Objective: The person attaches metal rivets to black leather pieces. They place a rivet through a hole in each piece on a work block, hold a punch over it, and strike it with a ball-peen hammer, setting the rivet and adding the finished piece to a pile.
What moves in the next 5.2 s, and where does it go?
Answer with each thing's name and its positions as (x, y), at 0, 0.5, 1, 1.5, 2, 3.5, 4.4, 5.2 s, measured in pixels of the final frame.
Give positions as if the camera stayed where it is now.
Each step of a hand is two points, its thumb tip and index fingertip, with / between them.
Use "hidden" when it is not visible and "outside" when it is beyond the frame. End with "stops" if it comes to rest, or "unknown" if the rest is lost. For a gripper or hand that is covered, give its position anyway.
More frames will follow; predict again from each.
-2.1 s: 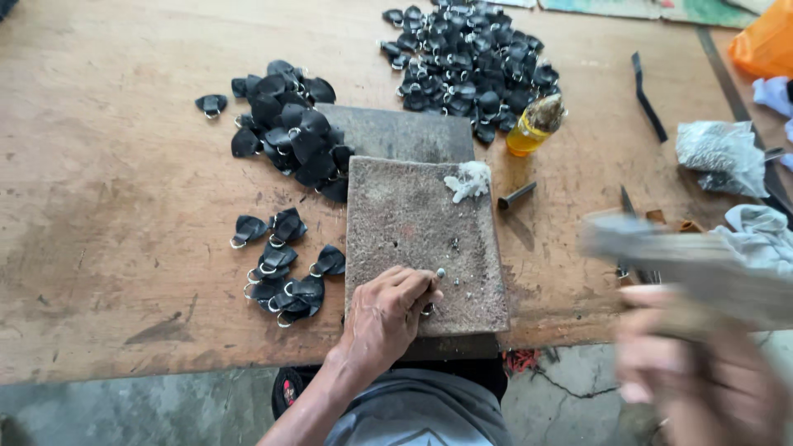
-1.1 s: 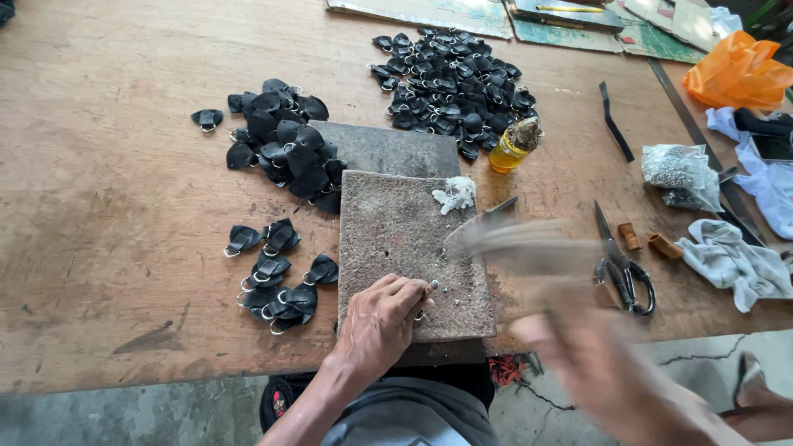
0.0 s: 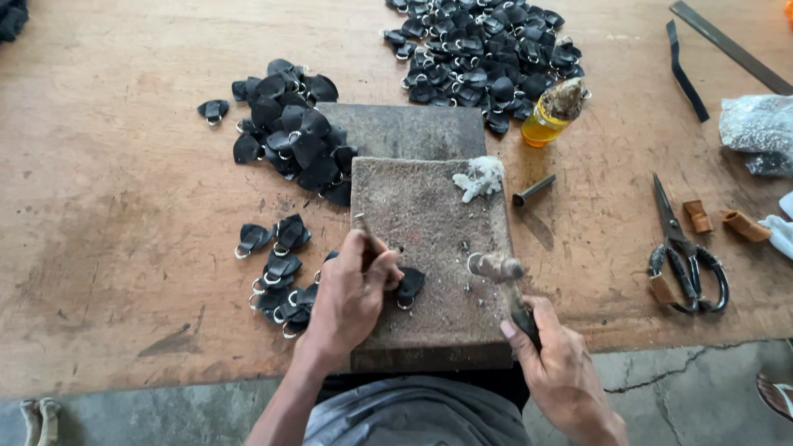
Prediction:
ball-peen hammer: (511, 292) (525, 314) (549, 323) (554, 328) (532, 321) (534, 328) (535, 292) (536, 287)
thin metal punch: (365, 232) (398, 284) (258, 207) (291, 236) (414, 295) (480, 170) (412, 250) (417, 252)
black leather tab with D-ring: (253, 238) (253, 238) (312, 250) (369, 262) (423, 274) (417, 270) (419, 281) (424, 287)
black leather tab with D-ring: (291, 232) (291, 232) (291, 232) (309, 247) (310, 220) stops
left hand: (391, 253)/(380, 252) (412, 318)/(398, 276) (295, 244)/(265, 216) (313, 256)/(288, 246) (418, 305)/(414, 277) (486, 177)/(492, 180) (423, 304)/(409, 258) (431, 271)/(425, 264)
right hand: (509, 321)/(520, 301) (524, 348)/(533, 321) (537, 310)/(538, 334) (529, 361)/(534, 348) (526, 354)/(530, 340) (523, 359)/(533, 346) (520, 325)/(523, 320) (519, 315)/(523, 310)

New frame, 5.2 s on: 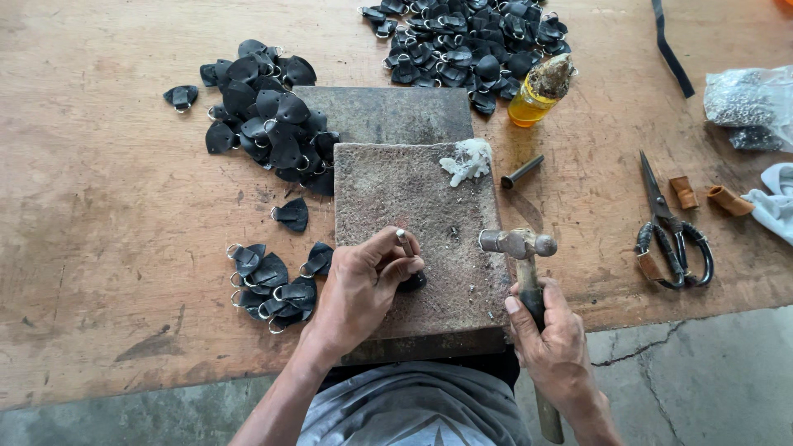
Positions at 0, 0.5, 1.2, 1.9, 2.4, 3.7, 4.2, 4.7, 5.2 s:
ball-peen hammer: (525, 273) (522, 271) (725, 414) (598, 258) (726, 413) (571, 257) (684, 403) (493, 251) (493, 232)
thin metal punch: (404, 243) (418, 258) (434, 253) (406, 233) (433, 260) (386, 243) (403, 265) (375, 231) (361, 220)
black leather tab with D-ring: (413, 279) hidden hidden (414, 280) hidden (400, 277) (404, 276) (398, 270) (398, 270)
left hand: (419, 261)/(413, 255) (425, 272)/(422, 265) (431, 264)/(427, 264) (424, 252)/(415, 252) (432, 269)/(428, 265) (400, 265)/(392, 258) (405, 277)/(398, 275) (397, 249)/(384, 252) (374, 239)/(367, 248)
right hand: (509, 301)/(512, 295) (512, 303)/(510, 297) outside (581, 314)/(572, 276) outside (565, 312)/(554, 273) (770, 377)/(707, 320) (483, 305)/(481, 300) (483, 245)/(467, 248)

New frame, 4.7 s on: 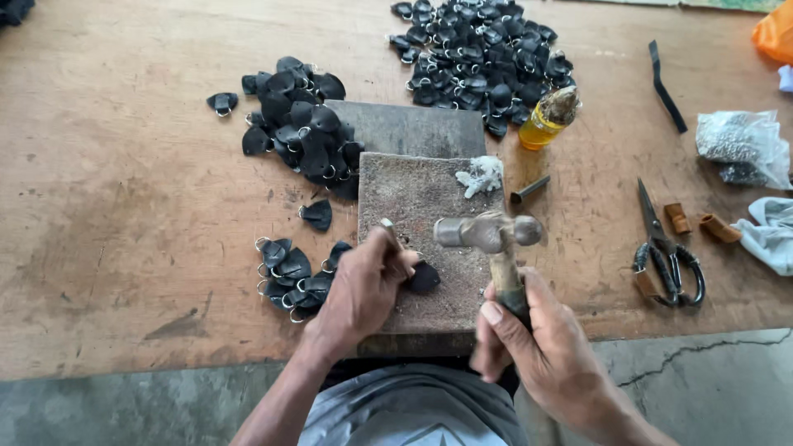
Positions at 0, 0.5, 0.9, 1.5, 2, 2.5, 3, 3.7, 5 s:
ball-peen hammer: (502, 263) (501, 247) (495, 258) (497, 259) (512, 312) (526, 325) (533, 346) (532, 347) (760, 220)
thin metal punch: (393, 238) (381, 227) (385, 242) (397, 256) (416, 245) (421, 257) (429, 271) (433, 282) (453, 263)
black leather tab with D-ring: (423, 278) (423, 278) (417, 263) (430, 271) (436, 276) (436, 272) (437, 270) (437, 270) (437, 289)
left hand: (413, 256)/(400, 258) (393, 245)/(384, 254) (401, 258)/(403, 265) (417, 275)/(410, 280) (428, 268)/(423, 265) (433, 278)/(426, 275) (439, 287)/(426, 288) (438, 296)/(434, 280) (445, 276)/(444, 268)
right hand: (492, 311)/(489, 308) (491, 258)/(476, 261) (485, 268)/(473, 270) (487, 274)/(474, 275) (509, 345)/(506, 336) (524, 358)/(521, 354) (526, 376)/(524, 367) (527, 383)/(525, 370) (728, 320)/(687, 295)

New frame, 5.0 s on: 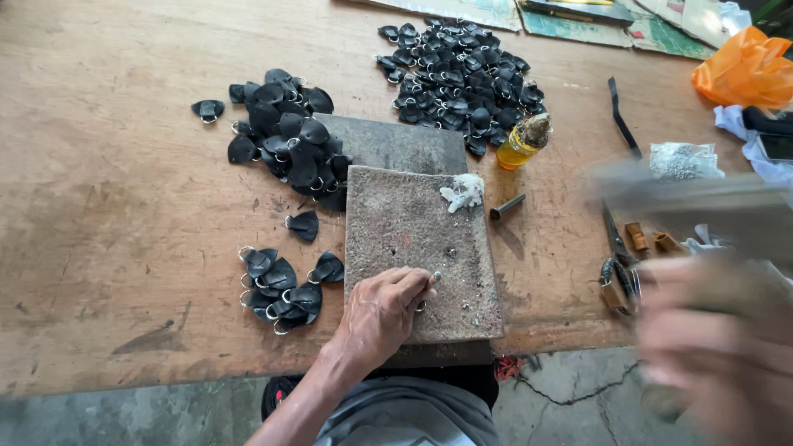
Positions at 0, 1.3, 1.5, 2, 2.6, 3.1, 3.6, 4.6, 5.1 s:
ball-peen hammer: (706, 242) (505, 289) (506, 292) (522, 315) (531, 331) (515, 303) (509, 290) stops
thin metal punch: (435, 278) (415, 292) (413, 312) (404, 258) (274, 222) (391, 269) (387, 296) (411, 273) (414, 277)
black leather tab with D-ring: (421, 302) (420, 295) (423, 298) (397, 273) hidden hidden hidden hidden hidden
black leather tab with D-ring: (302, 225) (302, 225) (302, 225) (302, 225) (299, 247) (399, 281) (396, 274) (420, 307) (423, 306)
left hand: (427, 290)/(426, 283) (420, 317)/(409, 286) (421, 329)/(409, 302) (403, 295)/(387, 260) (289, 258)/(271, 238) (383, 290)/(378, 262) (422, 343)/(379, 289) (426, 296)/(421, 293) (428, 295)/(421, 290)
right hand: (683, 331)/(648, 308) (499, 315)/(488, 309) (500, 321)/(490, 314) (517, 351)/(510, 340) (522, 364)/(518, 355) (510, 331)/(498, 324) (499, 317)/(489, 313) (491, 312)/(485, 306) (493, 311)/(485, 306)

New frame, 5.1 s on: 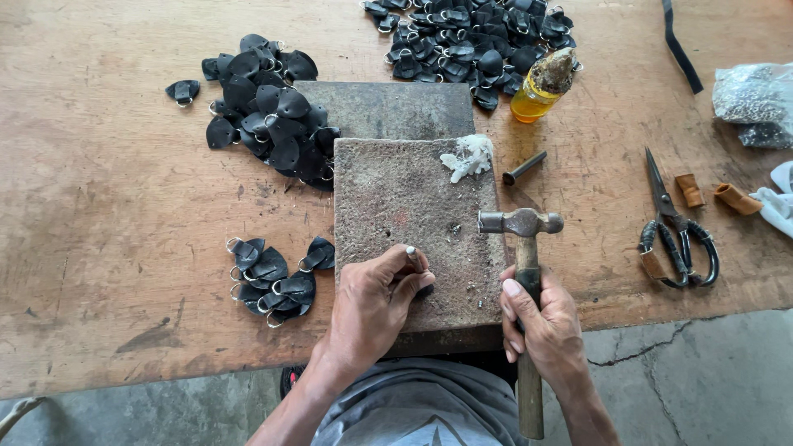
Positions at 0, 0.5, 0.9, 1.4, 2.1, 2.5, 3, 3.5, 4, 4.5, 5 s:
ball-peen hammer: (527, 258) (524, 260) (681, 268) (506, 257) (560, 262) (561, 263) (587, 267) (719, 409) (502, 259) (520, 247) (524, 247)
thin metal punch: (414, 258) (428, 262) (441, 259) (442, 261) (390, 242) (396, 251) (403, 258) (415, 266) (374, 235) (429, 241) (389, 236)
black leather tab with D-ring: (424, 290) hidden hidden hidden (416, 280) (417, 279) (419, 279) (423, 278) (418, 277) (429, 269) (407, 260)
left hand: (431, 277)/(423, 271) (426, 275)/(428, 269) (442, 273)/(435, 267) (444, 275)/(436, 269) (408, 268)/(402, 262) (411, 274)/(403, 269) (411, 276)/(404, 273) (406, 280)/(407, 274) (394, 253)/(382, 254) (420, 277)/(416, 258) (400, 294)/(381, 253)
right hand: (511, 285)/(503, 280) (518, 287)/(503, 274) (667, 337)/(640, 294) (511, 307)/(519, 290) (546, 313)/(542, 288) (549, 314)/(544, 288) (574, 317)/(565, 293) outside/(747, 350) (507, 303)/(507, 286) (511, 278)/(505, 272) (512, 276)/(506, 272)

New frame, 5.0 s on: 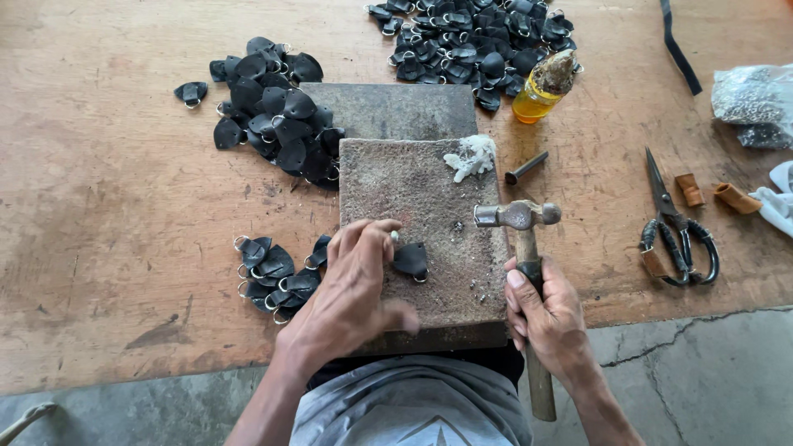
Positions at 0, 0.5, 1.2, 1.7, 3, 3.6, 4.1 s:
thin metal punch: (393, 237) (388, 236) (388, 233) (405, 235) (404, 239) (411, 248) (414, 248)
black leather tab with D-ring: (410, 260) (410, 260) (415, 274) (414, 277) (416, 276) stops
left hand: (403, 294)/(384, 254) (428, 306)/(385, 251) (404, 258)/(405, 252) (417, 263)/(409, 256) stops
right hand: (514, 277)/(508, 273) (512, 277)/(508, 271) (513, 276)/(511, 271) (513, 277)/(511, 271) (513, 279)/(512, 275) (519, 284)/(509, 278) (527, 292)/(514, 280)

